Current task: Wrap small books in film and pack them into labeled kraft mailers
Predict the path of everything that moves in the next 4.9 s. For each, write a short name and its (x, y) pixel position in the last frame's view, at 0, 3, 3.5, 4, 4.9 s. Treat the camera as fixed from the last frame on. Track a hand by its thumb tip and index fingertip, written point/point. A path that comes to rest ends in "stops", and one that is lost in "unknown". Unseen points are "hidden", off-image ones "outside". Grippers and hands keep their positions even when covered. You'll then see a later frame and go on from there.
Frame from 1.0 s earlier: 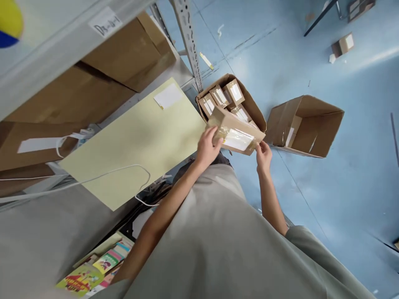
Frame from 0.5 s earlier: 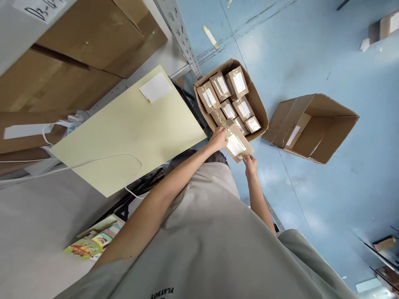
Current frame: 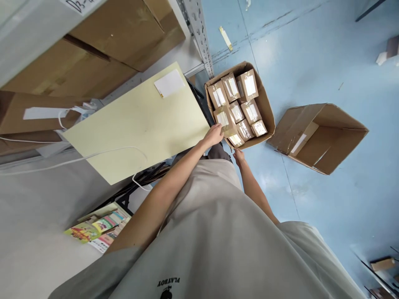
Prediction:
small taped kraft mailer box: (228, 127) (227, 119) (231, 123) (229, 113) (166, 172)
left hand: (222, 134)/(225, 125) (220, 117)/(220, 112) (220, 122)/(219, 118) (227, 125)/(218, 120) (146, 181)/(147, 169)

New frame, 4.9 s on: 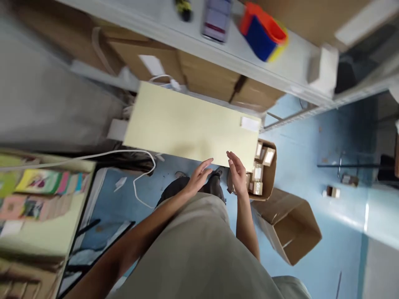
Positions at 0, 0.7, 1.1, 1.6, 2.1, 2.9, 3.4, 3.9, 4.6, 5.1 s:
small pink picture book: hidden (11, 218) (11, 218) (7, 221) (24, 215) (7, 198) (88, 126) (152, 109) (147, 110) (147, 104)
left hand: (214, 169)/(215, 160) (17, 200)/(23, 191) outside (28, 223)/(30, 224) (30, 225)/(27, 222) outside/(7, 218) (55, 136)/(88, 135) (135, 113)/(147, 116) (137, 121)/(137, 111) (134, 108)/(141, 110)
right hand: (230, 159)/(227, 152) (28, 178)/(56, 170) outside/(21, 193) (1, 222)/(24, 214) (37, 221)/(55, 209) (12, 196)/(44, 178) (100, 132)/(116, 122) (165, 116)/(170, 111) (149, 108)/(156, 114) (163, 98)/(167, 96)

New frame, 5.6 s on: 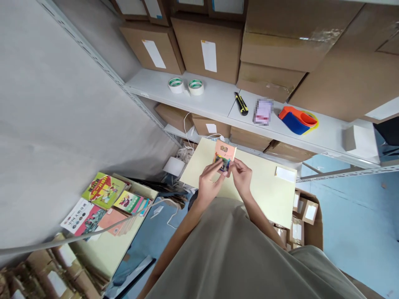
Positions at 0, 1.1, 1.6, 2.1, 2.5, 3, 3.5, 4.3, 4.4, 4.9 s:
small pink picture book: (224, 157) (221, 159) (222, 167) (220, 157) (220, 169) (219, 170) (215, 171) (213, 168) (212, 163) (220, 158)
left hand: (224, 171)/(223, 161) (224, 177)/(226, 172) (213, 170)/(213, 171) (224, 174)/(225, 169) (210, 171)/(210, 163) (205, 171)/(208, 174) (204, 174)/(206, 171) (197, 164)/(205, 166) (206, 165)/(211, 163) (216, 161)/(215, 158)
right hand: (229, 162)/(226, 158) (220, 170)/(222, 164) (229, 165)/(228, 164) (221, 166)/(221, 166) (227, 168)/(224, 167) (227, 169)/(224, 172) (226, 173)/(226, 169) (227, 163)/(221, 167) (219, 166)/(220, 164) (223, 163)/(225, 159)

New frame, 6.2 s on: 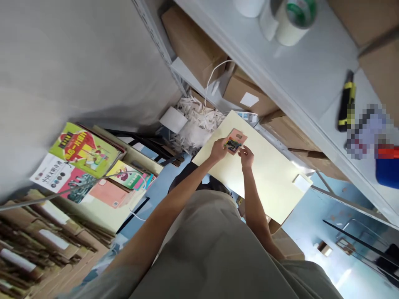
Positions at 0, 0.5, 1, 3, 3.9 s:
translucent white film strip: (201, 130) (201, 130) (201, 130) (171, 126) (234, 173)
left hand: (225, 146)/(230, 140) (183, 143)/(185, 141) (185, 141)/(182, 140) unknown
right hand: (240, 146)/(240, 147) (196, 126)/(199, 127) (194, 130)/(195, 127) (182, 117)/(183, 117) (253, 171)/(257, 151)

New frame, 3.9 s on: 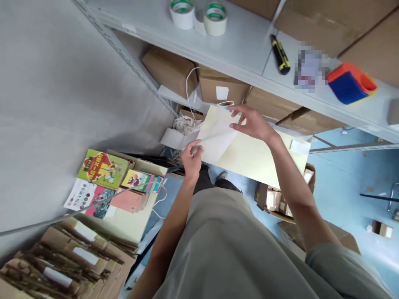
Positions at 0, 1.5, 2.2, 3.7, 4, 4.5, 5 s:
small pink picture book: (221, 125) (221, 125) (221, 125) (225, 123) (248, 130) (261, 155) (259, 155)
translucent white film strip: (215, 135) (240, 149) stops
left hand: (200, 145)/(200, 141) (234, 147)/(226, 136) (230, 156)/(225, 143) (224, 118)/(223, 120) (247, 126)/(243, 127) (259, 150)/(256, 153) unknown
right hand: (227, 125)/(224, 109) (267, 138)/(273, 143) (252, 156)/(252, 148) (221, 141)/(220, 145) (243, 150)/(241, 151) (276, 162)/(273, 163) (275, 163)/(272, 166)

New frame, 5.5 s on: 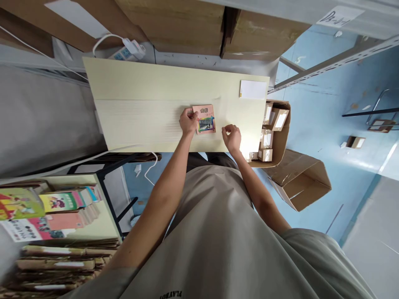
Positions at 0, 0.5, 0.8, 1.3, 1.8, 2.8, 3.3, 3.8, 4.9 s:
small pink picture book: (204, 119) (202, 118) (202, 117) (203, 118) (204, 120) (191, 125) (185, 122) (183, 122) (155, 133)
translucent white film strip: (162, 124) (157, 124) (157, 124) (157, 123) (156, 122) (147, 122) (147, 123) (148, 124) (118, 134)
left hand: (198, 110)/(194, 111) (197, 112)/(196, 110) (200, 120)/(199, 122) (201, 121)/(200, 122) unknown
right hand: (223, 127)/(223, 130) (208, 129)/(206, 131) (204, 130)/(203, 131) (212, 115)/(213, 114) (207, 108)/(210, 109) (197, 115)/(193, 107) (185, 106)/(190, 105) (184, 104)/(187, 104) outside

